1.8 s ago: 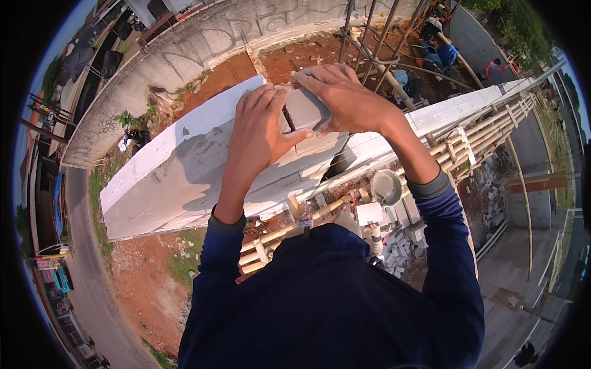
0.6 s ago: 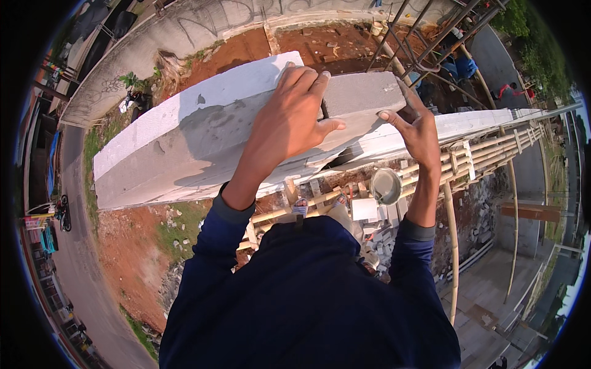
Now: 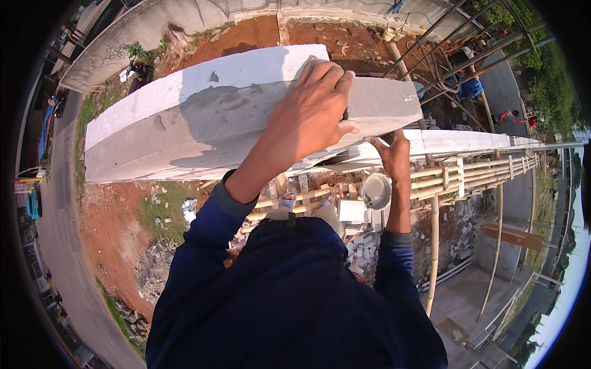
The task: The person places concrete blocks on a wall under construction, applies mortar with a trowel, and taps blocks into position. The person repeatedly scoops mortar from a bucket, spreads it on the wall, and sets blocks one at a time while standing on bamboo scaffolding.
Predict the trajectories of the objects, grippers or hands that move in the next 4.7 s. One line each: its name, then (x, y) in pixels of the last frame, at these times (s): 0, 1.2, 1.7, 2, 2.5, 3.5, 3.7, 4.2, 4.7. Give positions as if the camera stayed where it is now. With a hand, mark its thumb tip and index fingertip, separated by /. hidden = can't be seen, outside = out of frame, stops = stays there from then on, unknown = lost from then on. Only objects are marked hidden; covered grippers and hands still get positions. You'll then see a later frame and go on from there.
short gray concrete block: (380, 103) (385, 116) (343, 112) (320, 105) (313, 98) (313, 98) (313, 98) (335, 110) (366, 110)
claw hammer with orange handle: hidden hidden hidden (324, 193) (324, 193) (289, 194) (310, 209) (372, 218) (387, 146)
left hand: (348, 124)/(346, 74) (342, 129)/(348, 80) (318, 122)/(335, 70) (308, 124)/(326, 64) (307, 123)/(309, 74) (309, 117)/(304, 62) (304, 117)/(286, 47) (324, 133)/(329, 80) (336, 127)/(336, 76)
right hand: (367, 138)/(381, 122) (389, 142)/(391, 139) (412, 179)/(403, 177) (330, 218)/(332, 221) (329, 194)/(333, 193) (304, 193)/(306, 189) (317, 205)/(317, 203) (375, 228)/(370, 230) (400, 170)/(405, 153)

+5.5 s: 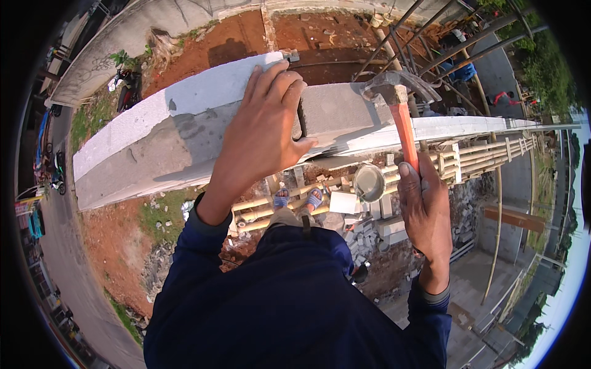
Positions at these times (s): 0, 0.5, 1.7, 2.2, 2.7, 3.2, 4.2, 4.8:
short gray concrete block: (344, 111) (343, 114) (325, 110) (329, 116) stops
claw hammer with orange handle: (406, 137) (374, 139) (388, 151) (356, 240) (339, 220) (392, 201) (385, 174) (385, 174)
left hand: (304, 136)/(298, 83) (305, 136)/(301, 85) (296, 138)/(293, 83) (324, 241)/(329, 231) (296, 224)/(289, 213) (322, 231)/(314, 218) (327, 205)/(322, 193) (339, 209)/(336, 197)
right hand: (405, 169)/(408, 173) (377, 173)/(380, 166) (381, 181)/(390, 176) (347, 248)/(346, 251) (330, 228)/(330, 229) (380, 208)/(382, 210) (357, 201)/(360, 205) (361, 196)/(361, 202)

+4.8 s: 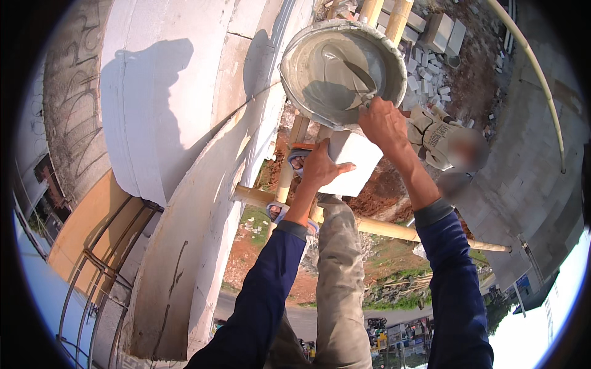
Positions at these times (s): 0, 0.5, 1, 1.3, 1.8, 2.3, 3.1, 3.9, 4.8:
short white concrete block: (351, 163) (296, 172) (339, 122) (347, 162) (282, 244) outside hidden hidden hidden
oval trowel with green handle: (366, 96) (383, 120) (416, 239) (435, 221) (366, 117) hidden hidden hidden hidden
left hand: (354, 167)/(330, 142) (264, 175)/(283, 157) (286, 109)/(323, 89) (302, 131)/(337, 117) (277, 183)/(345, 168) outside/(402, 351) unknown
right hand: (362, 107)/(375, 113) (382, 145)/(382, 152) (361, 290)/(374, 267) (395, 302)/(383, 278) (369, 135)/(372, 131) outside unknown

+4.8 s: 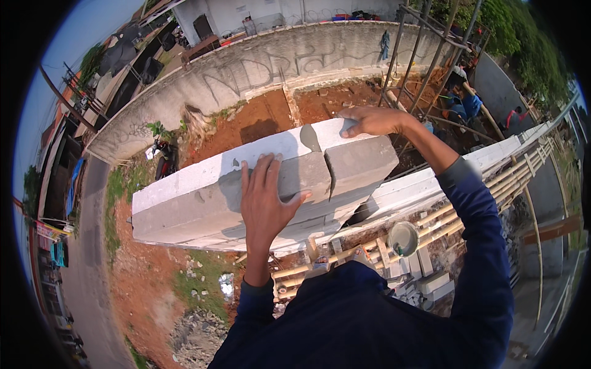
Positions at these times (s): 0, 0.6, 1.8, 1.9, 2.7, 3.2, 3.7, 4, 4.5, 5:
claw hammer with orange handle: (416, 227) (416, 227) (416, 227) (416, 227) (416, 227) (416, 227) (429, 242) (422, 259) (455, 192) (376, 111)
left hand: (305, 193)/(279, 157) (345, 187)/(334, 140) (319, 185)/(320, 132) (345, 174)/(339, 127) (330, 146)/(313, 124) (321, 116)/(288, 97) (222, 77)/(211, 97) (290, 116)/(265, 135) (382, 178)/(363, 138) (375, 172)/(367, 145)
right hand: (347, 137)/(341, 114) (365, 117)/(360, 101) (365, 287)/(367, 290) (373, 279)/(373, 282) (423, 243)/(423, 245) (409, 249)/(404, 250) (422, 258)/(422, 262) (399, 276)/(398, 281) (430, 214)/(426, 219) (393, 139)/(395, 145)

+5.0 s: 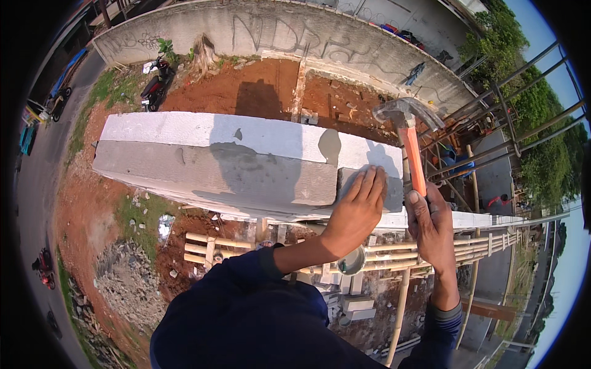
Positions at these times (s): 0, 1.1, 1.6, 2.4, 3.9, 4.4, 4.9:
claw hammer with orange handle: (414, 159) (448, 241) (403, 246) (397, 233) (393, 275) (332, 295) (308, 264)
left hand: (373, 205)/(379, 177) (362, 206)/(371, 162) (346, 205)/(360, 162) (341, 200)/(361, 160) (327, 151)/(326, 109) (308, 276)/(312, 269) (284, 287)/(280, 272)
right hand: (413, 192)/(408, 194) (431, 259)/(415, 251) (392, 249)/(378, 246) (387, 238)/(374, 241) (376, 273)/(369, 280) (321, 299)/(322, 301) (302, 269)/(301, 270)

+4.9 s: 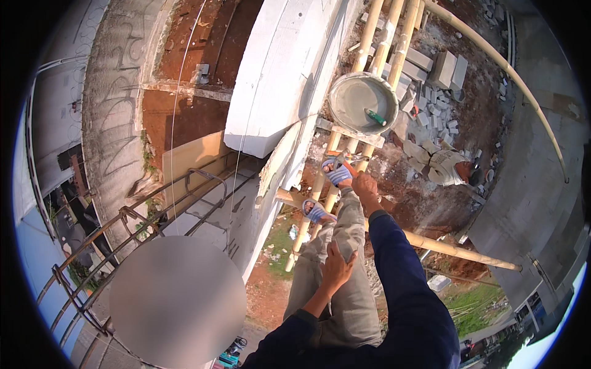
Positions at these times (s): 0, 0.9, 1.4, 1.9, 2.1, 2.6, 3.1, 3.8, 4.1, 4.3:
claw hammer with orange handle: (350, 170) (343, 152) (343, 152) (343, 152) (343, 152) (343, 152) (343, 152) hidden hidden hidden
oval trowel with green handle: (369, 113) (367, 111) (374, 127) (377, 141) (375, 160) (378, 137) (395, 178) hidden hidden hidden
left hand: (354, 255)/(334, 243) (359, 246)/(342, 233) (358, 244)/(342, 231) (356, 245)/(340, 232) (355, 244)/(339, 233) (354, 244)/(338, 231) (330, 274)/(323, 272) outside outside outside
right hand: (355, 178)/(358, 177) (366, 117)/(367, 115) (375, 149)/(380, 146) (376, 158)/(381, 152) (372, 173)/(377, 170) (376, 146)/(370, 154) (380, 208)/(383, 196) unknown

